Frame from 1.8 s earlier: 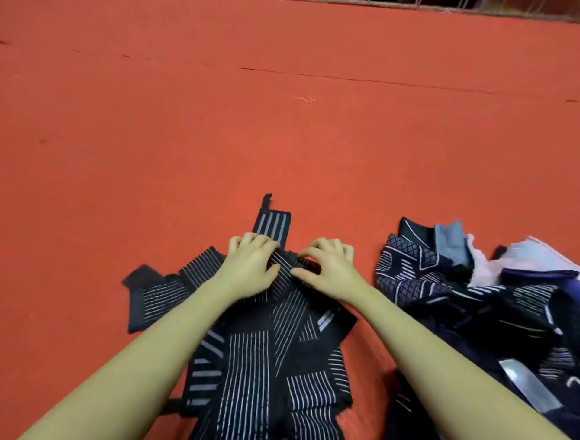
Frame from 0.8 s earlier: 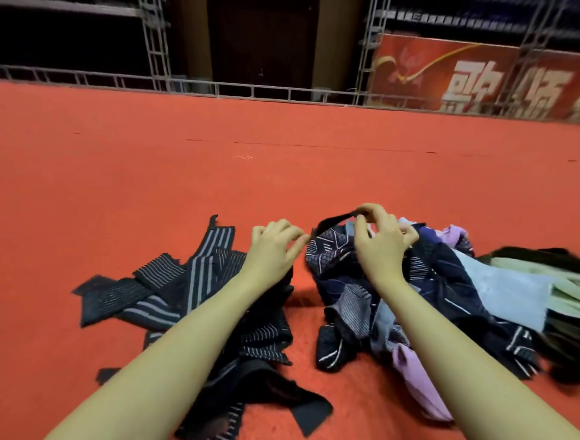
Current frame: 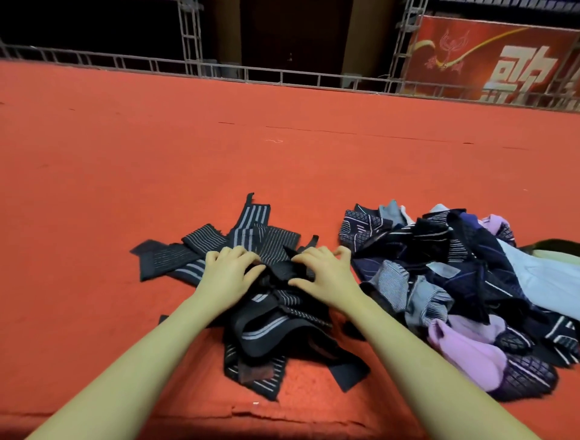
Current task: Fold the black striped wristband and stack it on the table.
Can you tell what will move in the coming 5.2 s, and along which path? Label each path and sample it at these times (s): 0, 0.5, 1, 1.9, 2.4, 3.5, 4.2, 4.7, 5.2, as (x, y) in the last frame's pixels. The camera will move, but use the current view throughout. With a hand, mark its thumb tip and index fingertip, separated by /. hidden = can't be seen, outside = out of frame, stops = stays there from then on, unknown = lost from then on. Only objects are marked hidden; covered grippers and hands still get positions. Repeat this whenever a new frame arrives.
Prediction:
black thin-striped wristband: (283, 270) (310, 239) (316, 265) (290, 247) (319, 254) (329, 266) (290, 239) (262, 237) (306, 233)
left hand: (264, 261)/(261, 256) (282, 230)/(282, 233) (282, 241)/(281, 239) (286, 232)/(283, 235) (282, 236)/(279, 241) (320, 214)/(321, 213) (245, 229)/(253, 209) (222, 237)/(230, 221) (267, 233)/(273, 224)
right hand: (287, 277)/(291, 259) (328, 229)/(328, 235) (344, 229)/(344, 227) (296, 234)/(301, 239) (331, 211)/(332, 225) (331, 222)/(329, 215) (321, 245)/(335, 225) (289, 248)/(305, 242) (352, 233)/(343, 223)

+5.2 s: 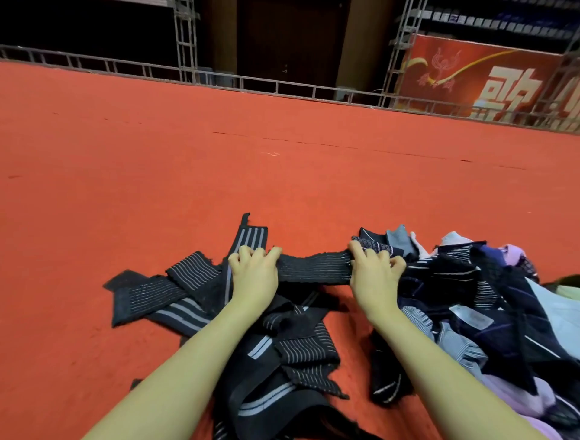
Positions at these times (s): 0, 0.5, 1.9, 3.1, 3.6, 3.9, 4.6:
black thin-striped wristband: (313, 269) (292, 285) (292, 248) (284, 218) stops
black thin-striped wristband: hidden (268, 315) (268, 315) (268, 315) (271, 291) (297, 275) (318, 284)
left hand: (266, 266)/(273, 255) (273, 279)/(275, 268) (276, 245)/(262, 241) (277, 227)/(276, 217) (268, 266)/(267, 254) (284, 260)/(281, 262) (300, 285)/(292, 269)
right hand: (363, 269)/(354, 255) (326, 281)/(319, 258) (305, 251)/(315, 241) (290, 230)/(292, 215) (288, 262)/(294, 263) (326, 245)/(326, 240) (353, 261)/(347, 246)

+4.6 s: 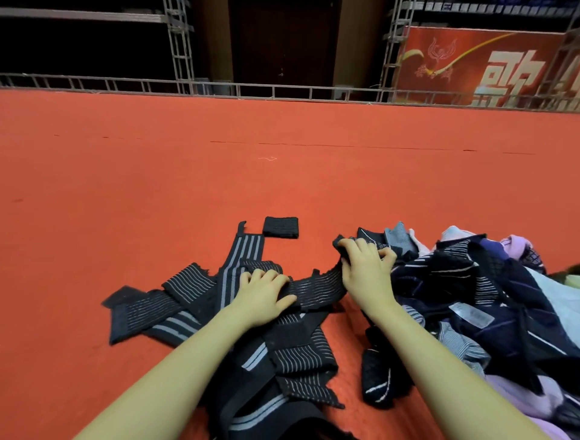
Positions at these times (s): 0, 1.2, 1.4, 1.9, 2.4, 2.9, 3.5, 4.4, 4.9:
black thin-striped wristband: (313, 290) (268, 292) (259, 295) (234, 293) (260, 293) (279, 292) (253, 289) (323, 279) (329, 259)
left hand: (294, 292)/(287, 276) (233, 287)/(227, 284) (209, 279)/(211, 260) (233, 253)/(232, 272) (258, 281)/(244, 290) (258, 270)/(252, 269) (237, 286)/(251, 277) (322, 301)/(324, 271) (300, 273)/(304, 257)
right hand: (347, 264)/(340, 249) (305, 283)/(308, 269) (320, 256)/(325, 240) (247, 275)/(246, 274) (265, 302)/(266, 294) (281, 304)/(308, 267) (240, 290)/(258, 285) (342, 262)/(344, 266) (375, 243)/(375, 246)

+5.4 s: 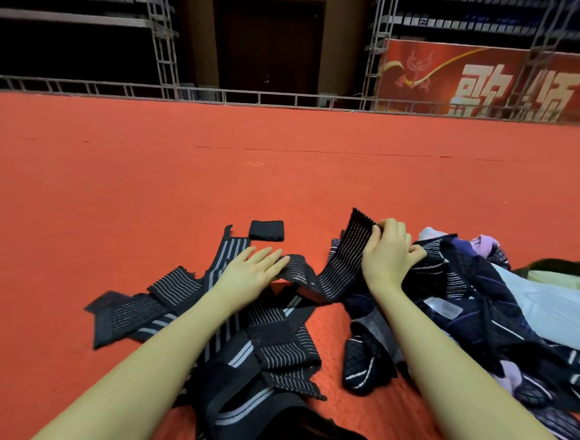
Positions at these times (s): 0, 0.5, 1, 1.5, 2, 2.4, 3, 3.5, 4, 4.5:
black thin-striped wristband: (319, 283) (295, 293) (284, 291) (263, 299) (282, 294) (307, 289) (264, 298) (281, 293) (279, 295) (274, 256)
left hand: (259, 281)/(274, 263) (258, 299)/(255, 293) (230, 306)/(238, 299) (246, 302)/(255, 286) (259, 294)/(252, 274) (298, 309)/(304, 290) (248, 304)/(257, 292) (270, 290)/(245, 291) (267, 295)/(252, 288) (250, 272)/(252, 249)
right hand: (379, 229)/(379, 229) (336, 234)/(336, 236) (248, 298)/(253, 301) (277, 278)/(272, 277) (305, 289)/(331, 282) (329, 282)/(338, 277) (261, 290)/(270, 295) (289, 292)/(306, 284) (291, 303)/(300, 298) (283, 262)/(293, 263)

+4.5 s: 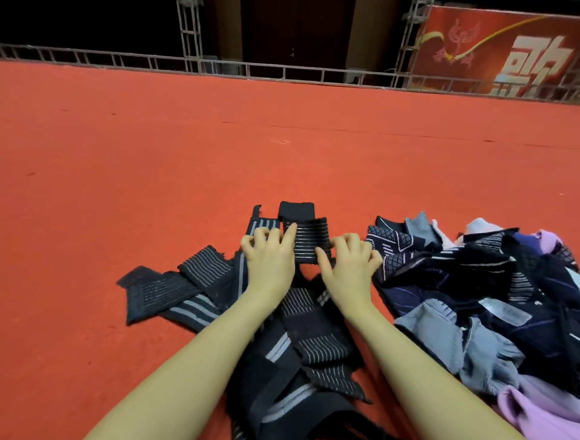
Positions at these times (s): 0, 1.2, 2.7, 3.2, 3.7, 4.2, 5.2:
black thin-striped wristband: (310, 240) (296, 201) stops
black thin-striped wristband: (310, 322) (310, 322) (299, 302) (331, 272) (326, 236) (300, 275) (333, 267)
left hand: (284, 257)/(286, 232) (278, 212)/(279, 201) (254, 269)/(255, 255) (322, 264)/(314, 258) (295, 244)/(287, 246) (276, 273)/(272, 269) (344, 289)/(342, 269)
right hand: (321, 248)/(330, 249) (296, 212)/(299, 203) (281, 256)/(284, 261) (340, 195)/(339, 196) (362, 227)/(362, 221) (302, 291)/(321, 271) (427, 214)/(414, 218)

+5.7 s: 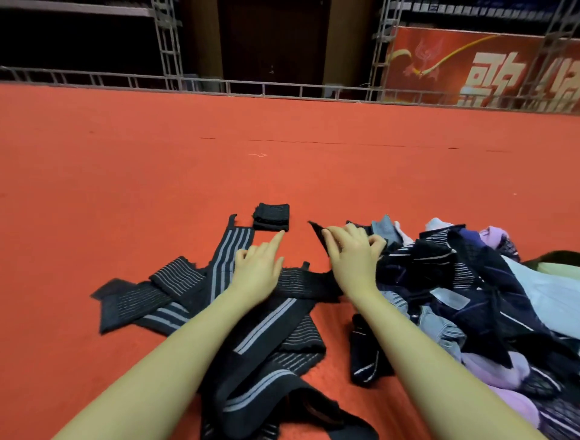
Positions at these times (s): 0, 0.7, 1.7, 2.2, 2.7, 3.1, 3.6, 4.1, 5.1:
black thin-striped wristband: (306, 284) (289, 281) (293, 276) (265, 279) (280, 279) (280, 277) (284, 277) (272, 213) (267, 206)
left hand: (282, 252)/(282, 227) (230, 277)/(236, 275) (273, 282)/(279, 275) (250, 283)/(258, 284) (270, 278)/(251, 275) (271, 280)/(259, 262) (269, 274)/(259, 269) (255, 210)/(250, 194) (257, 216)/(256, 202)
right hand: (328, 231)/(324, 236) (227, 278)/(234, 282) (329, 259)/(332, 256) (269, 266)/(276, 274) (291, 273)/(306, 268) (290, 276)/(301, 271) (294, 284)/(305, 283) (281, 215)/(291, 219) (276, 221)/(281, 206)

